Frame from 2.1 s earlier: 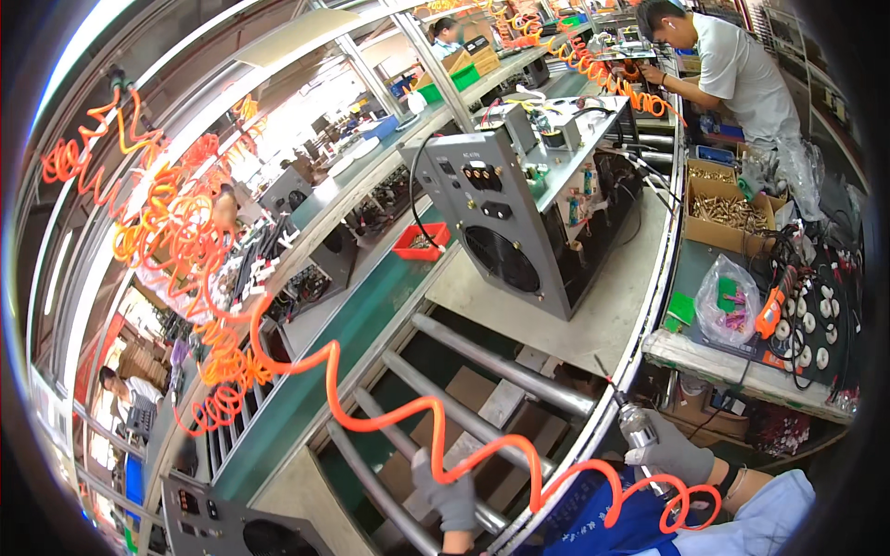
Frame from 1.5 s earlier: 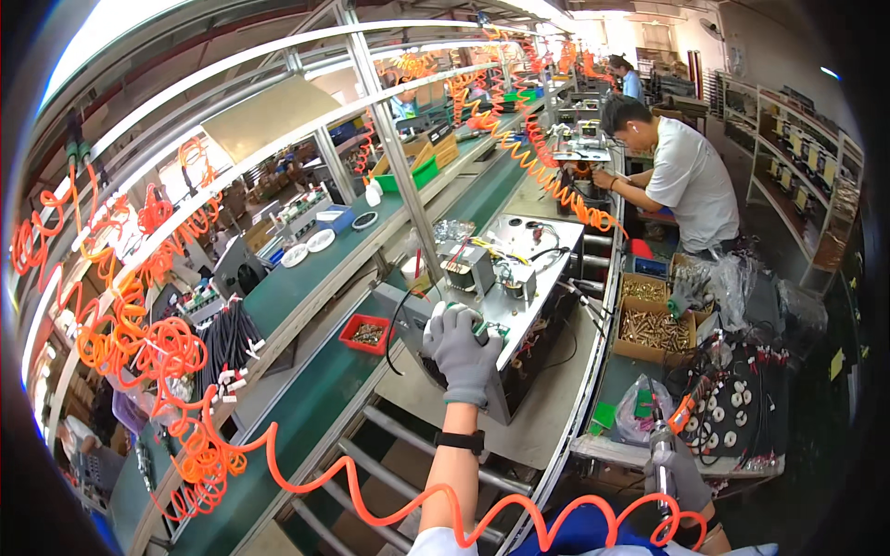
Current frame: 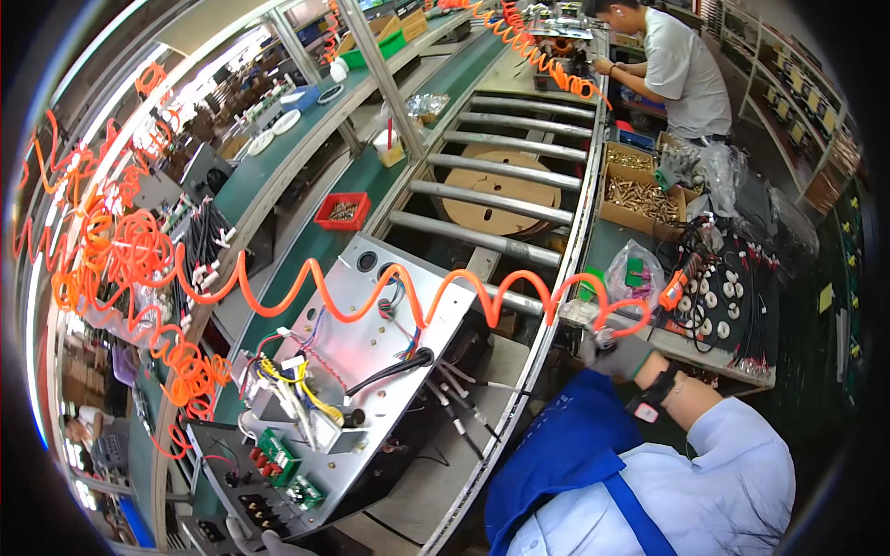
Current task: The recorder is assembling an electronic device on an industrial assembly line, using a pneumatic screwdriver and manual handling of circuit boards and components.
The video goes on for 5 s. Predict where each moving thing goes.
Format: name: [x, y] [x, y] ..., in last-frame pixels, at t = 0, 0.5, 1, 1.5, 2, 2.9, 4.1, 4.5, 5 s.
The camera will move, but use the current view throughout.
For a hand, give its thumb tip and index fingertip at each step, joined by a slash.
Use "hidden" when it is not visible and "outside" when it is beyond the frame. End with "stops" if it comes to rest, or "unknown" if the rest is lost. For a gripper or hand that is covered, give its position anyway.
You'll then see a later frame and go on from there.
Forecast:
gray metal device chassis with circuit boards: [341, 396] [345, 404] [338, 404] [326, 415] [325, 408] [348, 451] [369, 441] [360, 419] [363, 359]
silver pneumatic screwdriver on orange coiled hose: [591, 338] hidden hidden hidden hidden [555, 351] stops
beige conveyor pallet board: [417, 480] [421, 477] [408, 489] [401, 469] stops
left hand: [271, 531]/[232, 517] [270, 543]/[232, 526] [219, 513]/[214, 485] [202, 432]/[205, 414] [217, 487]/[227, 483] outside outside [456, 522]/[442, 519] [296, 469]/[286, 461]
right hand: [594, 317]/[597, 327] [559, 344]/[562, 343] [489, 387]/[484, 352] [405, 376]/[401, 367] [369, 314]/[364, 299] [476, 385]/[444, 416] [474, 371]/[448, 351] [466, 346]/[461, 366] [472, 249]/[454, 227]

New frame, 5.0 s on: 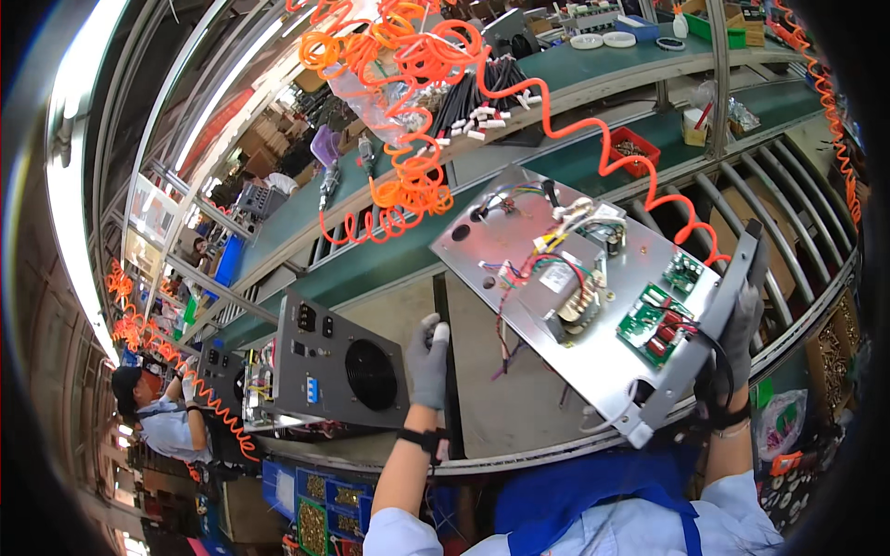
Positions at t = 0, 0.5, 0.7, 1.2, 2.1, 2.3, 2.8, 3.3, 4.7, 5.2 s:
gray metal device chassis with circuit boards: [591, 292] [590, 283] [579, 286] [517, 314] [524, 324] [525, 328] [525, 308] [515, 334] stops
black cable with white connector: hidden hidden hidden hidden hidden hidden hidden hidden [739, 242] [564, 211]
left hand: [447, 329]/[441, 315] [473, 255]/[471, 252] [458, 272]/[457, 267] [403, 385]/[396, 373] [410, 418]/[396, 405] [410, 417]/[399, 405] [490, 385]/[495, 372] [569, 438]/[574, 431] [596, 391]/[602, 378] [654, 348]/[654, 333]
right hand: [751, 287]/[742, 254] [723, 401]/[721, 381] [718, 402]/[707, 386] [732, 286]/[675, 293] [661, 319]/[668, 305] [666, 329]/[672, 315] [629, 366]/[647, 341] [753, 538]/[751, 544] [676, 353]/[666, 346] [613, 313]/[615, 309]

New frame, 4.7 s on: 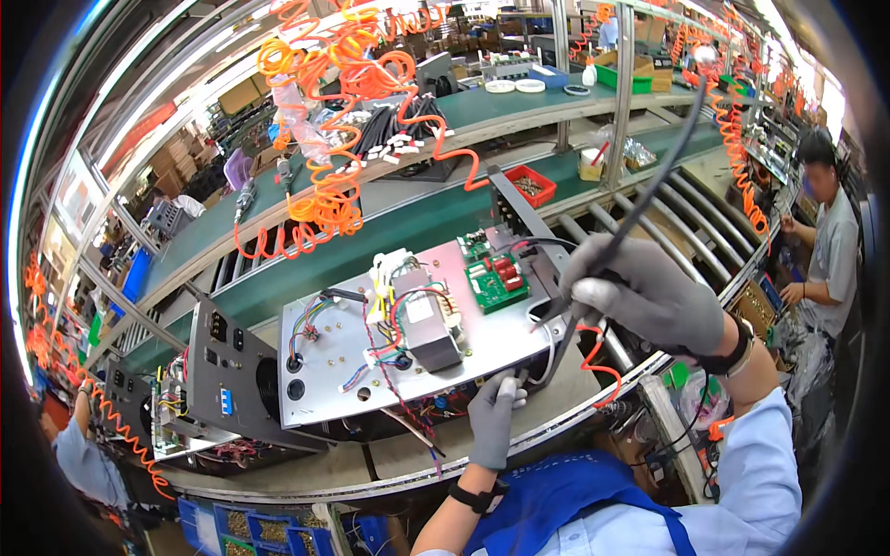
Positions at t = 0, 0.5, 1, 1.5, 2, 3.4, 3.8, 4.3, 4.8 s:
black cable with white connector: [629, 225] [454, 226] [461, 239] [455, 230] hidden hidden hidden hidden [473, 235]
left hand: [513, 384]/[516, 374] [561, 351]/[559, 338] [569, 367]/[566, 354] [545, 395]/[543, 377] outside unknown
right hand: [588, 292]/[577, 292] [523, 292]/[523, 292] [508, 274]/[505, 263] [511, 258]/[511, 250] [507, 484]/[500, 471] outside outside [209, 523]/[195, 504] [453, 376]/[376, 326]

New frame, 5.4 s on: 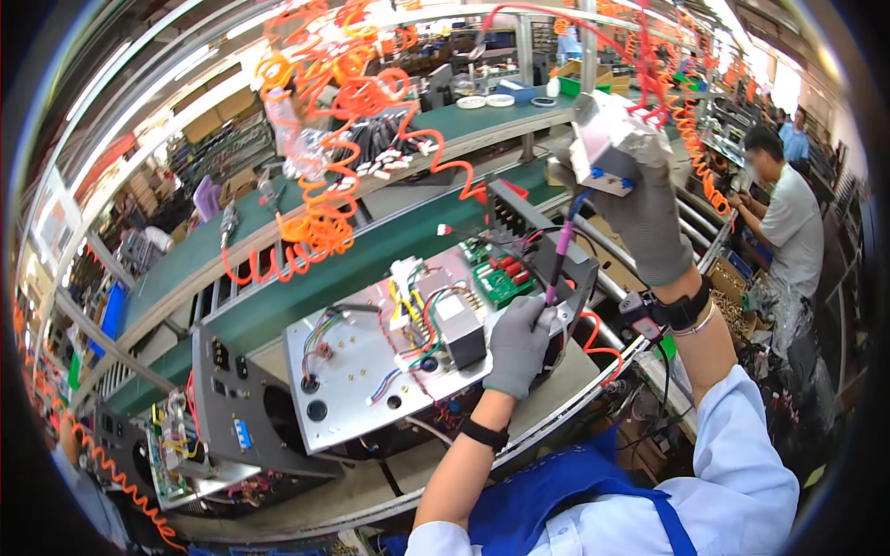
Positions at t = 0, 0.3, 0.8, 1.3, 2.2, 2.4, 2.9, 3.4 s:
white and blue circuit breaker with red wires: [612, 142] [586, 151] [536, 214] [545, 275] [545, 291] stops
left hand: [550, 311]/[548, 302] [545, 286]/[543, 277] [550, 295]/[522, 268] [551, 308]/[519, 270] [545, 311]/[514, 288] [553, 307]/[529, 275] [570, 332]/[520, 302] [398, 516]/[377, 520]
right hand: [643, 138]/[591, 123] [598, 152]/[574, 127] [524, 254]/[552, 175] [599, 308]/[602, 264] [521, 381]/[525, 376] [539, 388]/[543, 365] [571, 379]/[578, 335] [565, 431]/[558, 422]

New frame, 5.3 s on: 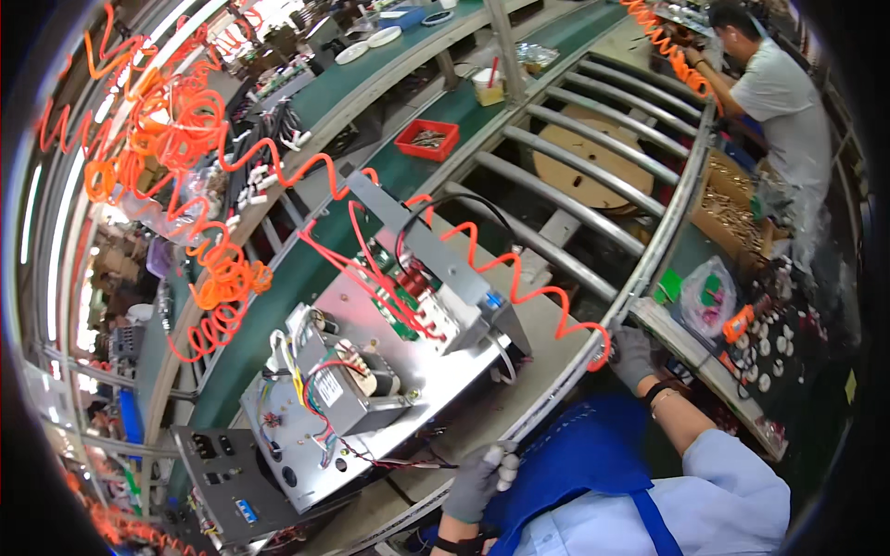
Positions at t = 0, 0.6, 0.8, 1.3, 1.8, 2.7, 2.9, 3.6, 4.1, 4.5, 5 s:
gray metal device chassis with circuit boards: [375, 368] [375, 368] [375, 368] [375, 368] [375, 368] [382, 338] [378, 335] [380, 353] stops
silver pneumatic screwdriver on orange coiled hose: [619, 347] [634, 229] [661, 249] [667, 276] [660, 188] [568, 168] [560, 171] [670, 202] [666, 215] [670, 215] [653, 214]
left hand: [494, 450]/[510, 449] [522, 411]/[539, 410] [478, 408]/[502, 399] [464, 392]/[493, 386] [418, 399]/[418, 374] [497, 337]/[442, 308] [493, 333]/[437, 305] [509, 362]/[519, 356] [507, 366]/[515, 355] [514, 355]/[520, 352] [506, 355]/[511, 350]
right hand: [607, 356]/[613, 319] [646, 228]/[616, 197] [706, 245]/[675, 169] [681, 288]/[666, 200] [713, 159]/[684, 114] [577, 140]/[564, 131] [567, 140]/[553, 132] [695, 195]/[662, 142] [687, 212]/[653, 162] [689, 220]/[656, 169] [673, 180]/[649, 160]

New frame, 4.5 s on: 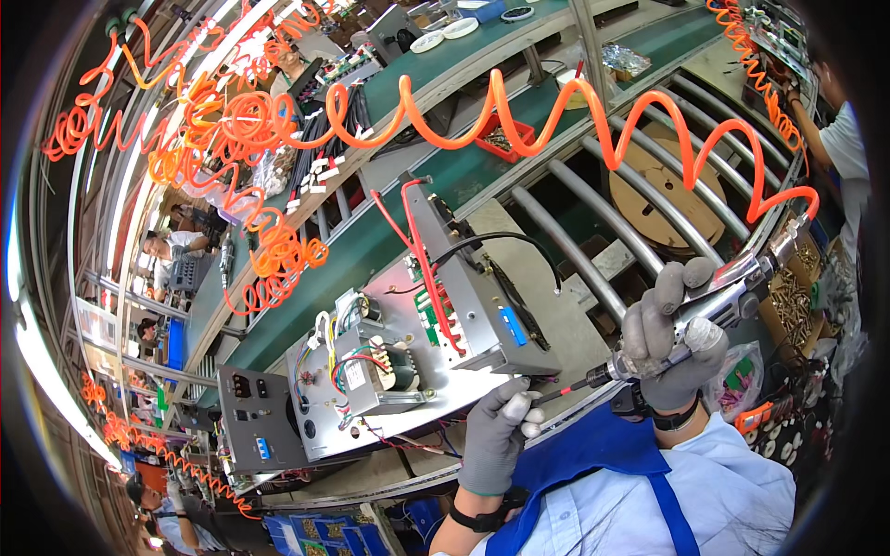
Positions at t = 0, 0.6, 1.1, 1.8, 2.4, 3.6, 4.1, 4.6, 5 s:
gray metal device chassis with circuit boards: [406, 354] [406, 354] [410, 351] [414, 338] [401, 354] stops
silver pneumatic screwdriver on orange coiled hose: [688, 322] [685, 300] [666, 266] [654, 272] [668, 257] hidden hidden hidden hidden
left hand: [517, 389]/[528, 384] [501, 393]/[517, 382] [478, 349]/[433, 300] [443, 348]/[431, 323] [448, 370]/[426, 321] [408, 490]/[399, 482] [389, 504]/[383, 496] [430, 483]/[424, 472] [450, 509]/[446, 501]
right hand: [705, 335]/[693, 266] [717, 270]/[701, 238] [688, 243]/[677, 217] [665, 246]/[653, 223] [678, 236]/[663, 221] [585, 319]/[586, 316] [609, 321]/[612, 317] [545, 426]/[544, 425] [387, 470]/[387, 466]

